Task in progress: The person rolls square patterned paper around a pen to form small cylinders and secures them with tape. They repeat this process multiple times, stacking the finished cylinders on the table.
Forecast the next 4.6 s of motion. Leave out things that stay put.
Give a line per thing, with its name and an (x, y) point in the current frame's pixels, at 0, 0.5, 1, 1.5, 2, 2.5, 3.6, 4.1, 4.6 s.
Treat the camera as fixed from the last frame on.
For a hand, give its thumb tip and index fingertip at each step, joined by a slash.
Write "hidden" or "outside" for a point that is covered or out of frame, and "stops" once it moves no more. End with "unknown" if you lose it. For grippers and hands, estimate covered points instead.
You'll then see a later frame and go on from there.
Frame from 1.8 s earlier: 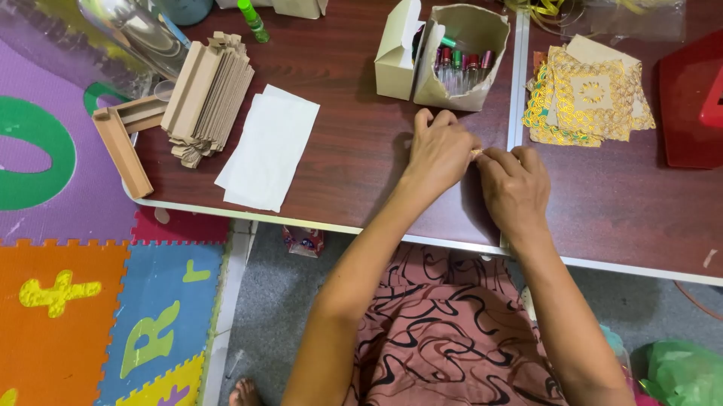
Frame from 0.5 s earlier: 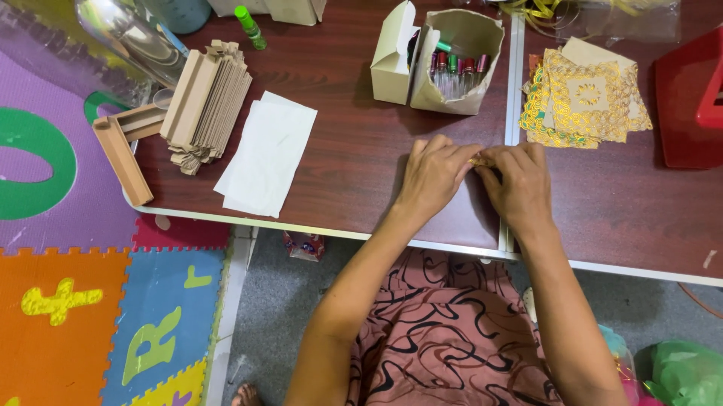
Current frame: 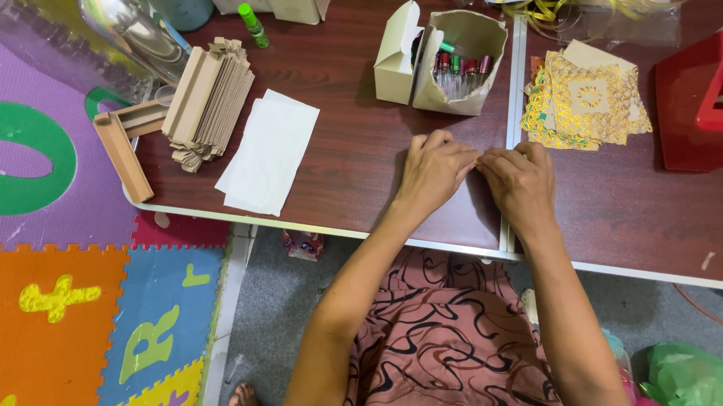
gold patterned paper roll: (477, 162) (485, 161) (485, 162) (483, 162) (484, 161) (484, 160) (487, 156) stops
piece of clear tape: hidden hidden hidden outside outside hidden (484, 159) (484, 155) hidden
right hand: (478, 162)/(481, 160) (688, 135)/(698, 126) outside outside outside (718, 166)/outside (489, 158)/(482, 170) (485, 157)/(481, 170) (482, 160)/(482, 176)

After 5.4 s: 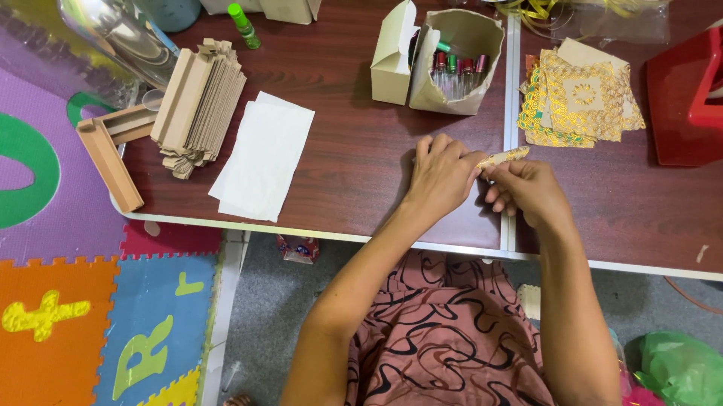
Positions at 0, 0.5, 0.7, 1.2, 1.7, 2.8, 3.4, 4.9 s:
left hand: (476, 171)/(479, 161) (477, 166)/(477, 165) (478, 166)/(478, 165) (482, 164)/(474, 170) (490, 159)/(486, 164) (483, 164)/(490, 158) (489, 172)/(491, 166) (486, 164)/(488, 161)
right hand: (488, 169)/(485, 177) (488, 166)/(488, 180) (488, 164)/(488, 180) (488, 165)/(487, 177) (315, 373)/(313, 358) (501, 176)/(503, 162) (497, 174)/(500, 158) (500, 162)/(494, 162)

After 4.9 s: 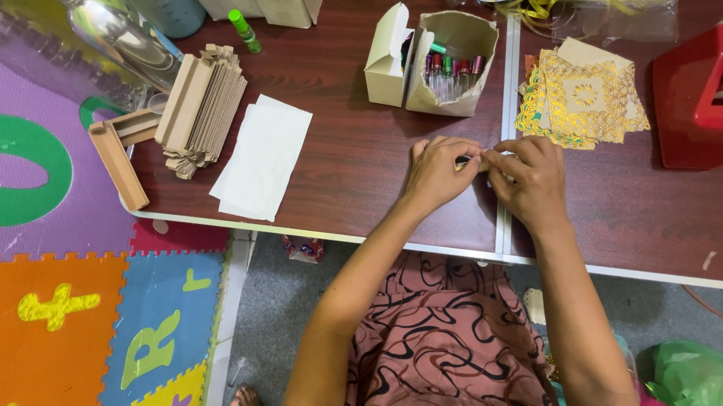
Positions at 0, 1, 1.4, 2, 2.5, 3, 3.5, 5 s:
gold patterned paper roll: (481, 162) (485, 164) (482, 164) (478, 161) (479, 160) (476, 160) (492, 159) outside
left hand: (478, 162)/(480, 159) (474, 162)/(481, 158) (473, 171)/(484, 152) (471, 168)/(481, 142) (472, 166)/(481, 141) (469, 173)/(477, 139) (471, 165)/(487, 136) (492, 214)/(497, 179)
right hand: (491, 160)/(485, 160) (495, 161)/(491, 150) (490, 164)/(491, 155) (486, 160)/(484, 156) (490, 168)/(490, 160) (483, 165)/(481, 160) (495, 172)/(500, 153) outside

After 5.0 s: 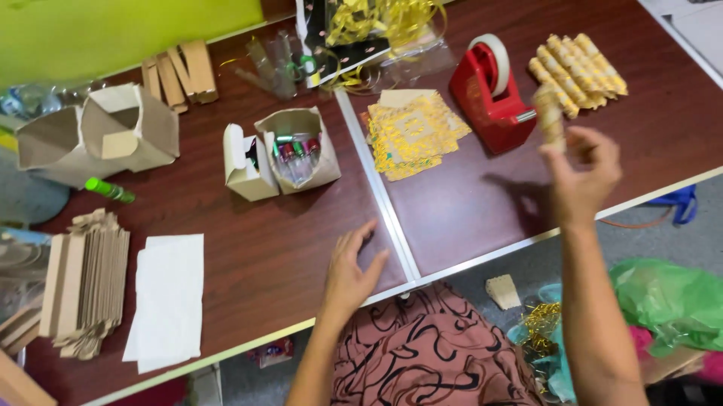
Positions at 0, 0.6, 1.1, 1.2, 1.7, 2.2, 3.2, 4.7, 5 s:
gold patterned paper roll: (550, 118) (589, 54) (579, 58) (579, 57) (580, 56) (580, 59) (572, 67) stops
square gold patterned paper: (412, 127) (412, 127) (412, 127) (412, 127) (412, 127) (412, 127) (412, 127) (410, 127) (397, 140)
left hand: (384, 253)/(375, 221) (391, 260)/(387, 240) (390, 258)/(387, 239) (390, 258)/(387, 239) (390, 258)/(387, 238) (391, 258)/(388, 240) (389, 261)/(386, 239) (388, 266)/(385, 246) (387, 265)/(384, 245)
right hand: (547, 147)/(571, 131) (588, 69)/(601, 67) (580, 63)/(592, 65) (584, 64)/(593, 64) (593, 73)/(595, 66) (592, 73)/(595, 65) (434, 112)/(436, 112) (418, 142)/(415, 136) (411, 138)/(408, 136)

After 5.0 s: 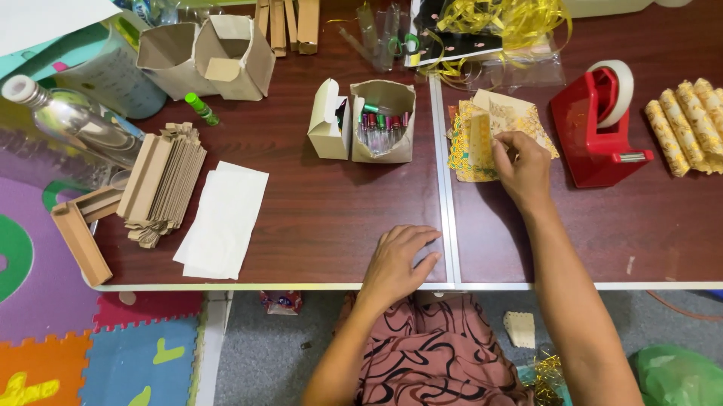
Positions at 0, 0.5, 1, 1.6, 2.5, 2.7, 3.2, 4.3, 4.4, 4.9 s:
square gold patterned paper: (481, 141) (413, 202) (411, 204) (412, 210) (411, 209) (410, 209) (412, 208) stops
clear pen-like vial with green cap: hidden hidden hidden hidden (379, 121) (384, 105) (436, 198) (420, 226) stops
left hand: (436, 257)/(439, 237) (409, 232)/(410, 228) (408, 241)/(408, 226) (415, 243)/(407, 218) (415, 243)/(406, 218) (412, 242)/(401, 213) (393, 238)/(393, 207) (393, 241)/(399, 213) (395, 239)/(402, 215) (411, 245)/(412, 240)
right hand: (497, 143)/(495, 140) (450, 204)/(452, 188) (428, 220)/(426, 211) (427, 172)/(425, 169) (381, 135)/(385, 115) (375, 119)/(379, 88) (433, 208)/(425, 186) (430, 235)/(425, 222) stops

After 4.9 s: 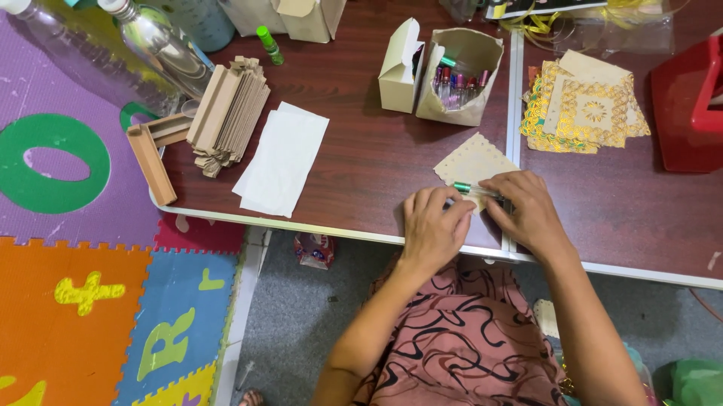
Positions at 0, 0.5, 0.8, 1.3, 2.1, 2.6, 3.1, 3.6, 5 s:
left hand: (465, 212)/(468, 207) (473, 221)/(471, 221) (460, 214)/(464, 208) (457, 211)/(457, 205) (465, 207)/(472, 194) (458, 197)/(470, 196) (456, 190)/(471, 179) (469, 198)/(474, 189) (469, 197)/(476, 187)
right hand: (484, 201)/(482, 186) (484, 200)/(483, 184) (484, 200)/(483, 185) (482, 203)/(479, 190) (481, 217)/(483, 209) (479, 198)/(482, 195) (483, 190)/(482, 186) (528, 171)/(522, 166) (483, 197)/(481, 185)

